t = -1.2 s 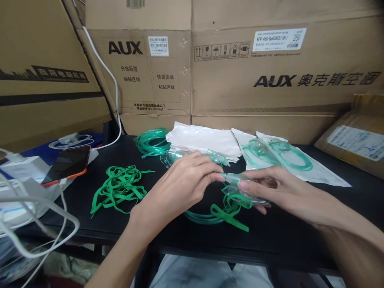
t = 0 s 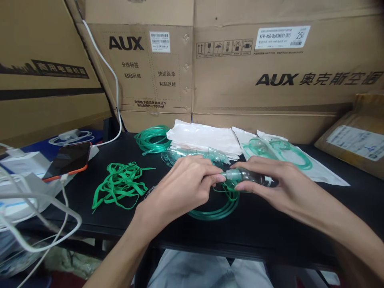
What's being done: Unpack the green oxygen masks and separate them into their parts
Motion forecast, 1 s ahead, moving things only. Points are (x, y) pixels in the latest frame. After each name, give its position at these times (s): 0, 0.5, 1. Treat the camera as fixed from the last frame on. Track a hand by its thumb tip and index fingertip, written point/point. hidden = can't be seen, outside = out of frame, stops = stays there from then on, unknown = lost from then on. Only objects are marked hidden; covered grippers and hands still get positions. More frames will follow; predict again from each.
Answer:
left hand: (219, 174)/(224, 182) (219, 175)/(223, 183) (218, 180)/(217, 187)
right hand: (236, 185)/(229, 166) (235, 185)/(229, 177) (227, 175)/(228, 174)

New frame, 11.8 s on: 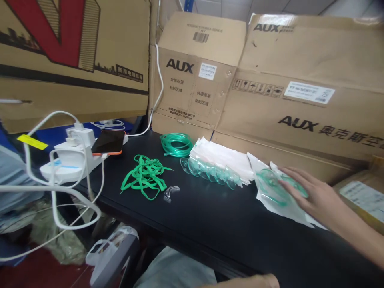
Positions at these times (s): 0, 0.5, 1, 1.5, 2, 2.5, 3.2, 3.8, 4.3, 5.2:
clear green oxygen mask shell: hidden (235, 179) (252, 223) (235, 222) (234, 218) (237, 216) (243, 212) (243, 212) (259, 192) (273, 193)
metal nose clip: hidden hidden hidden hidden (181, 183) (211, 202) (232, 202) (235, 202) (245, 176) (262, 179)
right hand: (284, 183)/(278, 170) (232, 181)/(223, 167) (248, 233)/(244, 205) (235, 233)/(226, 208) (235, 228)/(226, 206) (237, 226)/(228, 202) (245, 213)/(240, 205) (243, 210)/(237, 203) (255, 191)/(250, 182) (276, 186)/(263, 173)

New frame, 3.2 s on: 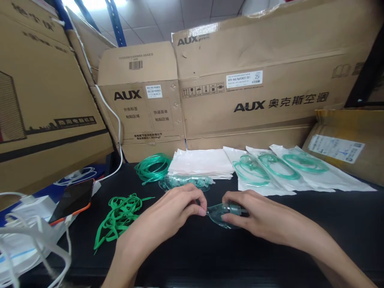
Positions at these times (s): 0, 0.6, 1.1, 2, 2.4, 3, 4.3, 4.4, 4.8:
clear green oxygen mask shell: (224, 214) (224, 214) (224, 192) (225, 193) (226, 193) (226, 197) (229, 191) (229, 192) (233, 195)
metal nose clip: (207, 211) (211, 209) (208, 181) (213, 183) (217, 185) (219, 189) (221, 183) (222, 185) (224, 190)
left hand: (200, 205)/(202, 213) (210, 210)/(210, 211) (209, 182)/(202, 200) (212, 184)/(216, 194) (216, 191)/(221, 181) (219, 191)/(223, 186) (217, 186)/(219, 193) (218, 188)/(219, 192) (224, 194)/(222, 193)
right hand: (224, 216)/(222, 207) (221, 214)/(218, 207) (218, 194)/(216, 185) (224, 186)/(212, 177) (222, 192)/(218, 186) (216, 191)/(216, 195) (221, 187)/(221, 187) (222, 191)/(222, 189) (228, 198)/(228, 197)

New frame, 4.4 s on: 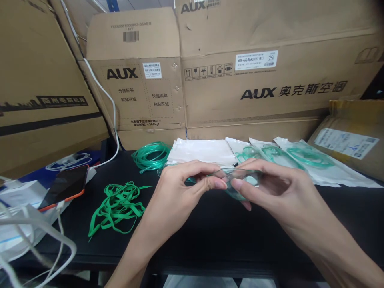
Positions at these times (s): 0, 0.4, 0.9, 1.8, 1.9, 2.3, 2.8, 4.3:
clear green oxygen mask shell: (238, 184) (243, 188) (234, 190) (226, 184) (226, 184) (219, 187) (228, 189) (233, 195)
metal nose clip: (229, 176) (232, 182) (229, 180) (226, 172) (226, 173) (220, 184) (226, 184) (224, 191)
left hand: (224, 180)/(226, 184) (232, 187)/(230, 185) (228, 182)/(225, 187) (217, 165)/(223, 183) (216, 163)/(220, 180) (215, 168)/(217, 186) (220, 181)/(223, 186) (202, 181)/(205, 197)
right hand: (230, 183)/(230, 181) (237, 191)/(237, 189) (232, 181)/(234, 189) (239, 169)/(228, 168) (239, 169)/(229, 165) (231, 175)/(226, 182) (234, 171)/(227, 178) (218, 200)/(213, 185)

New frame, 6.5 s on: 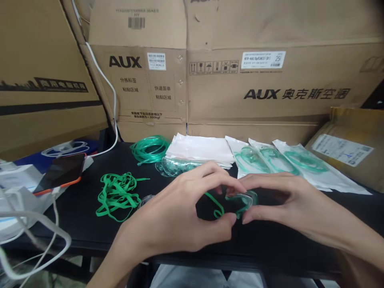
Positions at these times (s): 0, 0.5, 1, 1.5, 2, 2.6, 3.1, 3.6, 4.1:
clear green oxygen mask shell: (244, 202) (229, 185) (227, 177) (229, 183) (250, 176) (241, 180) (239, 177) (236, 179) (236, 168)
metal nose clip: (240, 197) hidden hidden hidden (250, 166) (236, 164) (236, 163) (233, 164) (229, 157)
green elastic strap: (216, 205) (215, 198) (218, 205) (218, 204) (220, 213) (205, 181) (206, 182) (217, 194) (218, 194)
left hand: (229, 215)/(246, 196) (218, 176)/(221, 185) (220, 174)/(222, 179) (227, 176)/(223, 171) (222, 218)/(225, 217) (224, 181)/(227, 183) (226, 179)/(228, 183) (233, 185)/(238, 188) (235, 177)/(235, 179)
right hand: (238, 221)/(233, 207) (224, 201)/(222, 164) (235, 176)/(229, 168) (229, 182)/(219, 163) (238, 167)/(239, 168) (237, 169)/(229, 159) (233, 173)/(228, 167) (231, 173)/(224, 162) (233, 174)/(232, 177)

